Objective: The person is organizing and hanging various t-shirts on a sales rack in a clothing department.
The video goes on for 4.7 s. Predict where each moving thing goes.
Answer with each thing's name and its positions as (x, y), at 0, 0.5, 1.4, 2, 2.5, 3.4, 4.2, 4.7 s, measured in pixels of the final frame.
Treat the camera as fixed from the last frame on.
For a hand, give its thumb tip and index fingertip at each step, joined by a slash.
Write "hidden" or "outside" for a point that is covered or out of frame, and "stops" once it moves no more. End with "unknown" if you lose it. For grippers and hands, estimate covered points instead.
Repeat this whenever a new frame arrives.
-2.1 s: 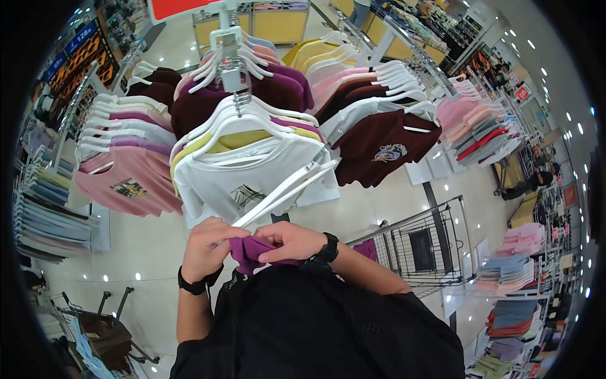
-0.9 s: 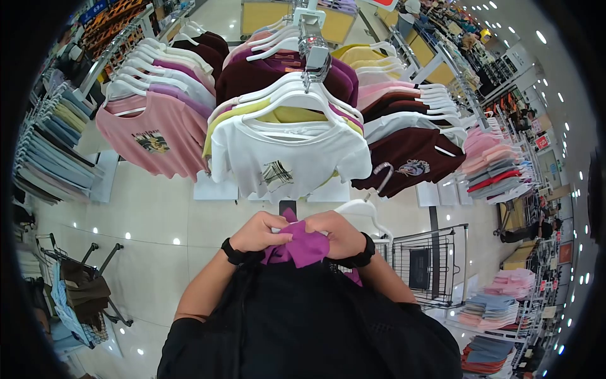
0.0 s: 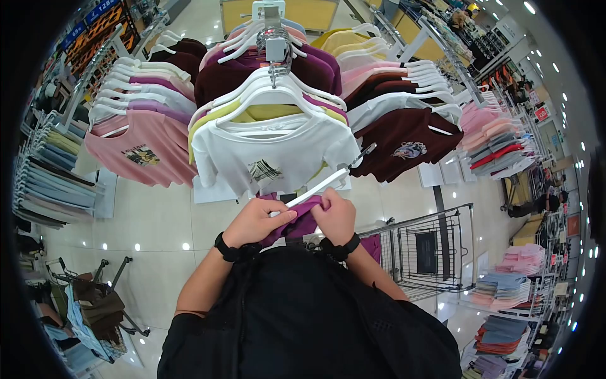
purple t-shirt: (295, 221) (315, 211) (364, 194) (336, 212) (341, 212) (301, 210) (269, 165) (271, 156)
white plastic hanger: (317, 189) (303, 181) (312, 177) (331, 176) (336, 180) (317, 184) (266, 99) (269, 97)
left hand: (292, 214)/(290, 220) (274, 209)/(278, 195) (237, 221)/(245, 204) (238, 173)/(251, 166) (310, 195)/(314, 187) (252, 188)/(254, 173) (205, 137)/(210, 128) (215, 135)/(205, 139)
right hand: (316, 204)/(325, 205) (361, 183)/(364, 179) (397, 177)/(395, 177) (380, 178)/(373, 183) (376, 192)/(366, 192) (353, 195)/(355, 194) (333, 125)/(336, 120) (324, 118)/(324, 112)

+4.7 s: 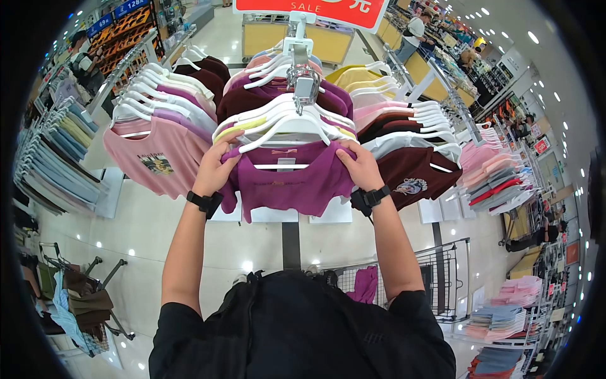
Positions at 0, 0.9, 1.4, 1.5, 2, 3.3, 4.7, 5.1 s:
purple t-shirt: (364, 285) (364, 285) (364, 285) (364, 285) (364, 285) (378, 290) (373, 292) (420, 271)
white plastic hanger: hidden hidden (275, 112) (269, 110) (271, 112) (340, 227) (334, 246) (369, 259)
left hand: (239, 157)/(229, 160) (233, 157)/(233, 152) (234, 130)/(240, 129) (231, 128)/(237, 123) (229, 121)/(233, 111) (313, 247)/(316, 231) (306, 256)/(306, 258) (338, 257)/(341, 255)
right hand: (338, 154)/(338, 149) (345, 161)/(347, 155) (374, 218)/(371, 218) (380, 229)/(377, 228) (373, 226)/(369, 226) (365, 302)/(363, 303) (368, 316)/(371, 318) (419, 289)/(418, 289)

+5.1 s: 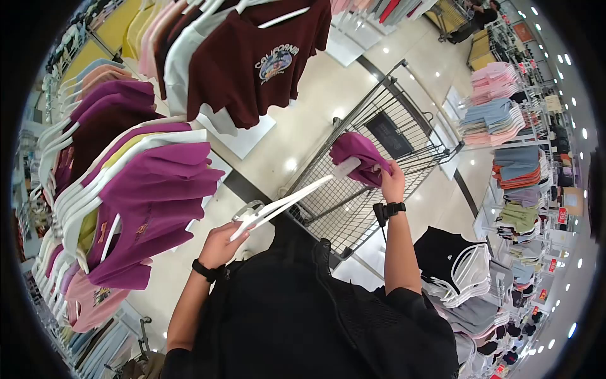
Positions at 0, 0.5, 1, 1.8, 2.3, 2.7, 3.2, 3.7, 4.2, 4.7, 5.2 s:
purple t-shirt: (360, 158) (282, 213) (309, 256) (265, 262) (243, 259) (254, 244) (226, 263) (200, 269) (195, 283) (184, 271) (206, 266)
white plastic hanger: (279, 207) (286, 237) (281, 210) (285, 214) (282, 218) (301, 205) (242, 179) (183, 181) (182, 231) (182, 229) (193, 246)
left hand: (247, 234)/(250, 226) (257, 247)/(261, 239) (233, 203)/(234, 196) (176, 216)/(167, 218) (168, 231)/(163, 237) (236, 297)/(238, 296) (177, 247)/(167, 246) (156, 260)/(153, 255) (174, 278)/(168, 261) (176, 290)/(167, 272) (181, 288)/(176, 284)
right hand: (381, 167)/(380, 166) (312, 214)/(317, 210) (337, 225)/(328, 214) (353, 235)/(349, 228) (325, 234)/(327, 224) (310, 228)/(313, 215) (329, 202)/(331, 187) (293, 190)/(289, 179) (240, 203)/(227, 199) (213, 213)/(221, 191) (262, 175)/(254, 177)

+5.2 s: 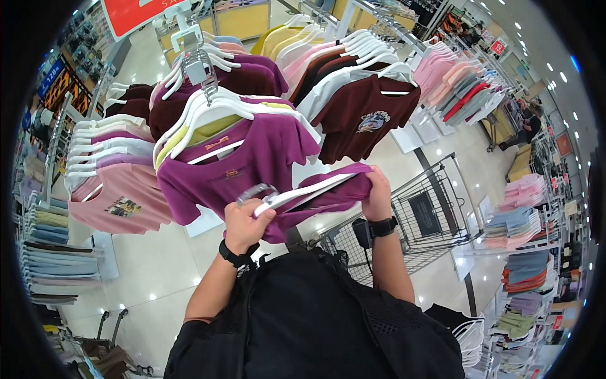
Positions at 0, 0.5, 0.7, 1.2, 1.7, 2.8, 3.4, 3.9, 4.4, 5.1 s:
purple t-shirt: (317, 200) (299, 231) (292, 231) (304, 215) (338, 216) (324, 220) (327, 221) (341, 220) (334, 215) (311, 209)
white plastic hanger: (294, 195) (283, 189) (283, 184) (300, 198) (300, 167) (274, 209) (320, 177) (325, 158) (335, 140) (331, 189)
left hand: (277, 211)/(263, 213) (236, 213)/(246, 208) (246, 201)/(256, 207) (264, 194)/(269, 191) (254, 162)/(266, 153) (254, 147)/(292, 178) (318, 207)/(318, 183) (324, 209)/(325, 192) (325, 210)/(329, 190) (246, 189)/(238, 193)
right hand: (367, 172)/(363, 170) (329, 205)/(317, 213) (306, 219)/(296, 216) (326, 208)/(322, 211) (373, 196)/(371, 174) (336, 205)/(330, 204) (365, 192)/(356, 195) (367, 191)/(362, 196) (376, 185)/(364, 187) (381, 201)/(383, 202)

